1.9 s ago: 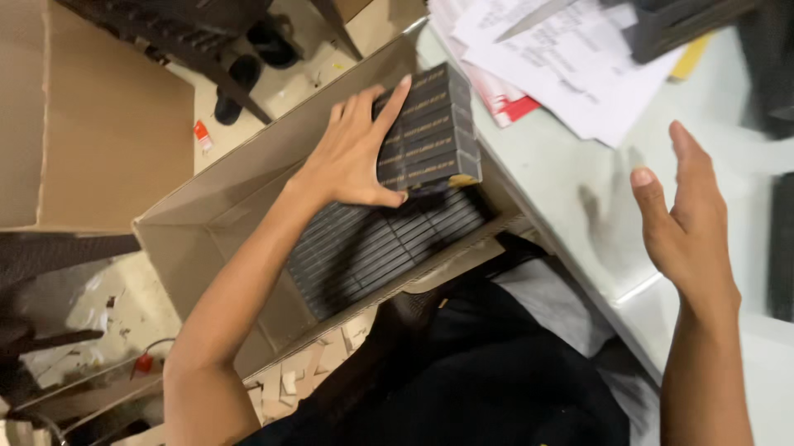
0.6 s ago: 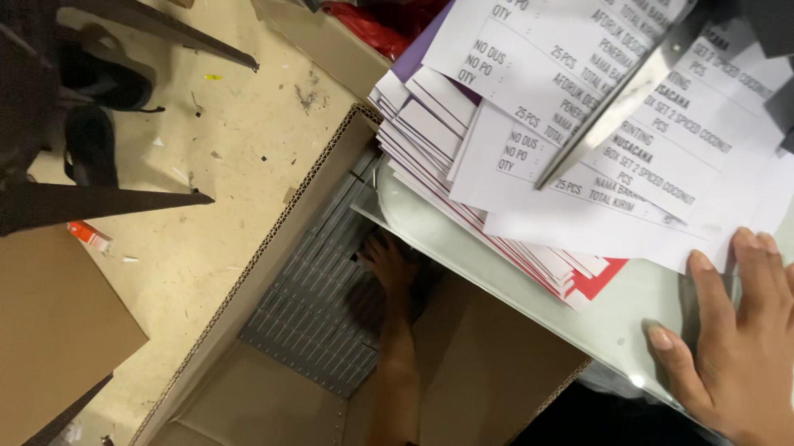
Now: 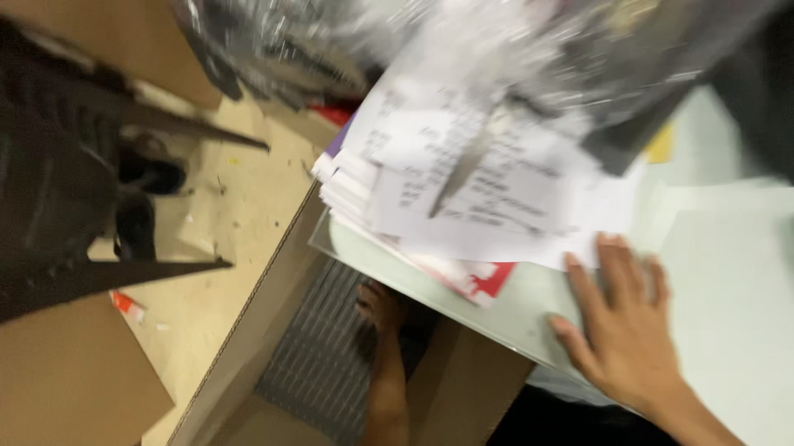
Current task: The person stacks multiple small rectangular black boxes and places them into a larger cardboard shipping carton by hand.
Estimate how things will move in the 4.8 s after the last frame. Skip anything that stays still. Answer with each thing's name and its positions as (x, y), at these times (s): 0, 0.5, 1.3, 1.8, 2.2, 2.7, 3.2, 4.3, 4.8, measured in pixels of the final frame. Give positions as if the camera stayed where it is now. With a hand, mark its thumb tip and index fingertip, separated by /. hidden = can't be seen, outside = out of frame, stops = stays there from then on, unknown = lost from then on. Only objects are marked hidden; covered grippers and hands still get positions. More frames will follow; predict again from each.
left hand: (380, 292)/(369, 278) (356, 333)/(356, 325) outside outside outside outside outside outside outside
right hand: (556, 323)/(571, 259) (640, 357)/(682, 315) outside outside outside outside outside outside outside

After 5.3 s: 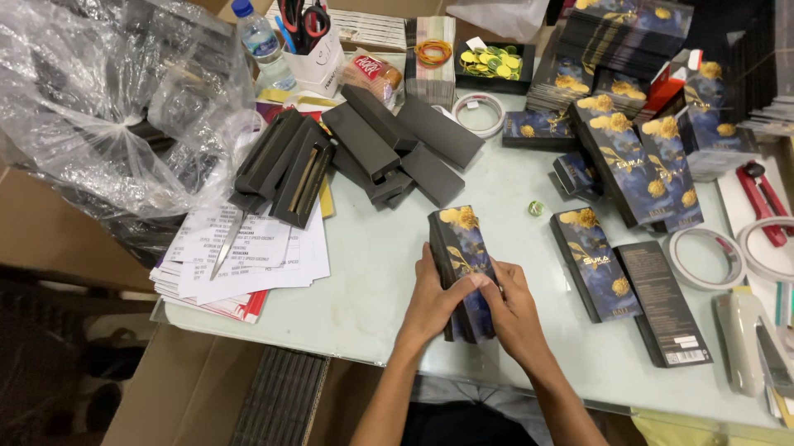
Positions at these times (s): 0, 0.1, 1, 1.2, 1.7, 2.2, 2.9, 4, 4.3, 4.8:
black box with blue and gold floral print: (436, 262) (434, 259) (419, 229) (421, 232) (424, 231) (431, 234) (487, 206) (485, 214) (472, 219) (451, 227)
black box with blue and gold floral print: hidden hidden (431, 237) (430, 242) (432, 242) (437, 247) (495, 227) hidden hidden hidden
black box with blue and gold floral print: (448, 267) (448, 265) (444, 246) (443, 251) (447, 252) (451, 257) (509, 244) hidden hidden hidden
black box with blue and gold floral print: (466, 269) (466, 275) (459, 253) (458, 254) (462, 256) (467, 261) (522, 262) hidden hidden hidden
black box with blue and gold floral print: (595, 264) (595, 264) (562, 263) (555, 252) (492, 260) (486, 268) (537, 282) hidden hidden hidden
left hand: (491, 277)/(429, 240) (478, 286)/(423, 229) (473, 265)/(429, 203) (468, 266)/(425, 209) (474, 255)/(424, 208) (504, 276)/(440, 208) (528, 312)/(450, 231) (520, 316)/(467, 235) (518, 304)/(480, 223) (522, 307)/(482, 234)
right hand: (481, 279)/(481, 254) (482, 289)/(465, 279) (556, 298)/(584, 259) (536, 284)/(580, 248) (464, 293)/(480, 260) (468, 307)/(470, 290) (530, 263)/(539, 220) (477, 241)/(503, 157) (457, 263)/(472, 203) (474, 259)/(477, 214)

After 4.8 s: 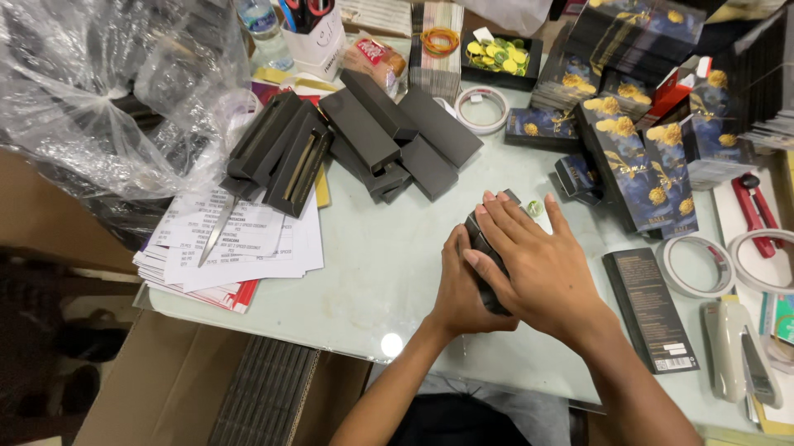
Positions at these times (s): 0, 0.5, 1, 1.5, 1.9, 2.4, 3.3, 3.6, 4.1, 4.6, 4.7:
black box with blue and gold floral print: (452, 224) (429, 233) (421, 238) (403, 251) (126, 344) (214, 439) outside outside stops
black box with blue and gold floral print: hidden (442, 241) (433, 248) (427, 255) (171, 339) (250, 440) hidden hidden hidden hidden hidden
black box with blue and gold floral print: hidden (450, 255) (439, 262) (432, 269) (187, 345) (258, 444) hidden hidden hidden hidden hidden
black box with blue and gold floral print: hidden (458, 270) (446, 277) (438, 284) (202, 352) outside hidden hidden hidden hidden hidden
black box with blue and gold floral print: hidden (466, 287) (452, 293) (443, 299) (221, 363) outside hidden hidden hidden hidden hidden
left hand: (517, 307)/(481, 230) (479, 311)/(463, 209) (474, 301)/(458, 219) (460, 312)/(446, 229) (227, 373)/(153, 300) (280, 442)/(229, 433) outside (330, 439)/(285, 424) (368, 411)/(329, 393) (354, 388)/(345, 371) (365, 384)/(358, 366)
right hand: (473, 256)/(478, 210) (645, 269)/(646, 198) (460, 249)/(464, 214) (458, 250)/(467, 215) (371, 300)/(374, 251) (293, 349)/(297, 313) unknown

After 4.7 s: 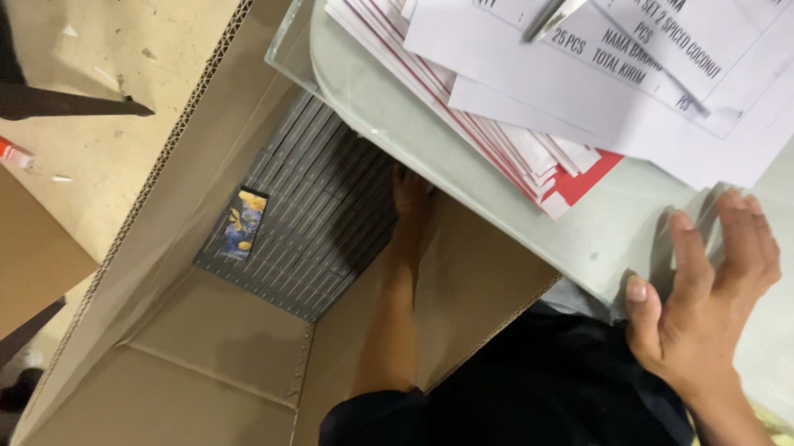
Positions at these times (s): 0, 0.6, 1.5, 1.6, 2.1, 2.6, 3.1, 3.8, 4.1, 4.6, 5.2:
black box with blue and gold floral print: (242, 224) (245, 226) (552, 384) outside outside outside outside outside outside outside outside
left hand: (422, 181)/(420, 157) (262, 229)/(226, 219) (464, 337)/(411, 241) outside outside outside outside outside outside outside outside
right hand: (644, 285)/(676, 222) (626, 280)/(669, 213) outside outside outside outside outside outside outside outside outside

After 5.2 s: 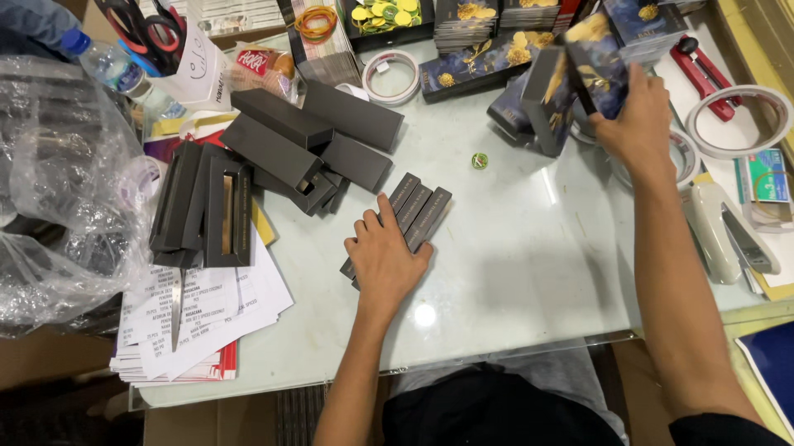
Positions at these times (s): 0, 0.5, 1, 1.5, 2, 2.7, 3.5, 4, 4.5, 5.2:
black box with blue and gold floral print: (380, 223) (372, 220) (374, 222) (351, 241) (347, 232) (353, 235) (355, 238) (354, 244) (341, 239) (346, 244)
black box with blue and gold floral print: (412, 238) (407, 222) (404, 228) (384, 242) (382, 234) (390, 238) (389, 240) (390, 245) (375, 249) (379, 253)
black box with blue and gold floral print: (396, 233) (390, 223) (389, 227) (368, 244) (364, 235) (372, 237) (373, 241) (373, 247) (359, 246) (363, 251)
black box with blue and gold floral print: (600, 72) (477, 219) (425, 235) (404, 251) (397, 239) (400, 237) (404, 246) (404, 255) (389, 265) (393, 265)
black box with blue and gold floral print: (515, 109) (515, 109) (515, 109) (515, 109) (515, 109) (515, 109) (532, 92) (481, 218) (407, 308) (407, 280)
small round green sticker: (479, 160) (479, 160) (479, 160) (479, 160) (469, 157) (402, 13) hidden hidden hidden hidden
left hand: (424, 243)/(380, 195) (426, 225)/(370, 193) (442, 241)/(369, 195) (419, 253)/(346, 212) (412, 245)/(343, 202) (422, 248)/(349, 202) (419, 253)/(353, 207) (421, 258)/(351, 212) (403, 268)/(349, 207) (439, 273)/(357, 213)
right hand: (590, 116)/(625, 67) (476, 248)/(498, 207) (479, 230)/(479, 209) (484, 191)/(489, 169) (474, 161)/(476, 153) (414, 1)/outside (557, 124)/(539, 71) (514, 207)/(487, 170) (438, 296)/(405, 280) (443, 250)/(423, 193)

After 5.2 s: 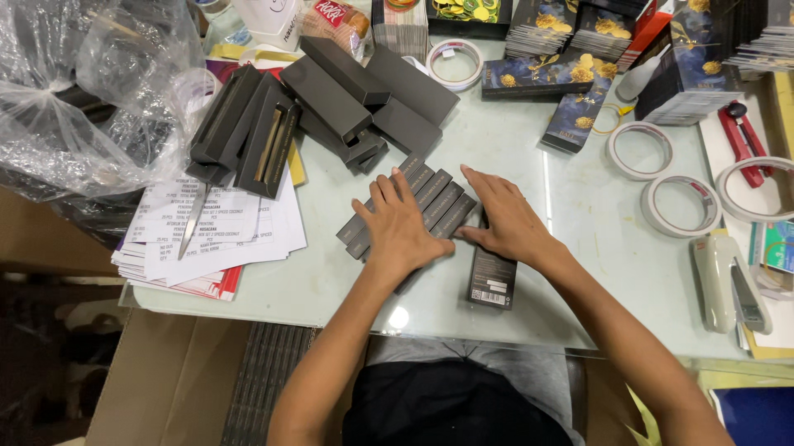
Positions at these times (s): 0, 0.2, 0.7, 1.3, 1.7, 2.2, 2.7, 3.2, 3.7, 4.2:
black box with blue and gold floral print: (377, 198) (380, 198) (384, 192) (389, 185) (406, 196) (368, 199) (368, 197) (370, 205) (373, 207) (375, 209)
black box with blue and gold floral print: (404, 217) (407, 217) (408, 218) (410, 220) (424, 215) (390, 224) (392, 220) (395, 227) (399, 229) (401, 231)
black box with blue and gold floral print: (391, 209) (393, 209) (396, 206) (399, 202) (415, 207) (379, 211) (380, 209) (382, 216) (386, 219) (388, 221)
black box with blue and gold floral print: (419, 227) (422, 227) (425, 227) (429, 226) (432, 226) (402, 235) (403, 232) (407, 238) (412, 240) (413, 242)
black box with blue and gold floral print: (495, 256) (495, 256) (495, 256) (495, 256) (495, 256) (493, 250) (527, 249) (529, 250) (537, 245) (536, 245)
black box with blue and gold floral print: (434, 239) (437, 237) (437, 236) (438, 235) (438, 234) (414, 246) (415, 243) (418, 249) (423, 252) (424, 254)
left hand: (457, 249)/(395, 173) (454, 246)/(403, 167) (459, 263)/(392, 185) (457, 275)/(408, 222) (447, 268)/(388, 174) (425, 257)/(399, 177) (434, 251)/(398, 175) (438, 254)/(400, 180) (458, 249)/(411, 187) (437, 261)/(411, 187)
right hand: (464, 233)/(462, 172) (461, 235)/(463, 170) (382, 253)/(383, 152) (369, 243)/(372, 135) (418, 207)/(415, 136) (458, 269)/(504, 216) (559, 260)/(513, 227) (534, 255)/(539, 231) (546, 245)/(543, 230) (547, 246)/(540, 231)

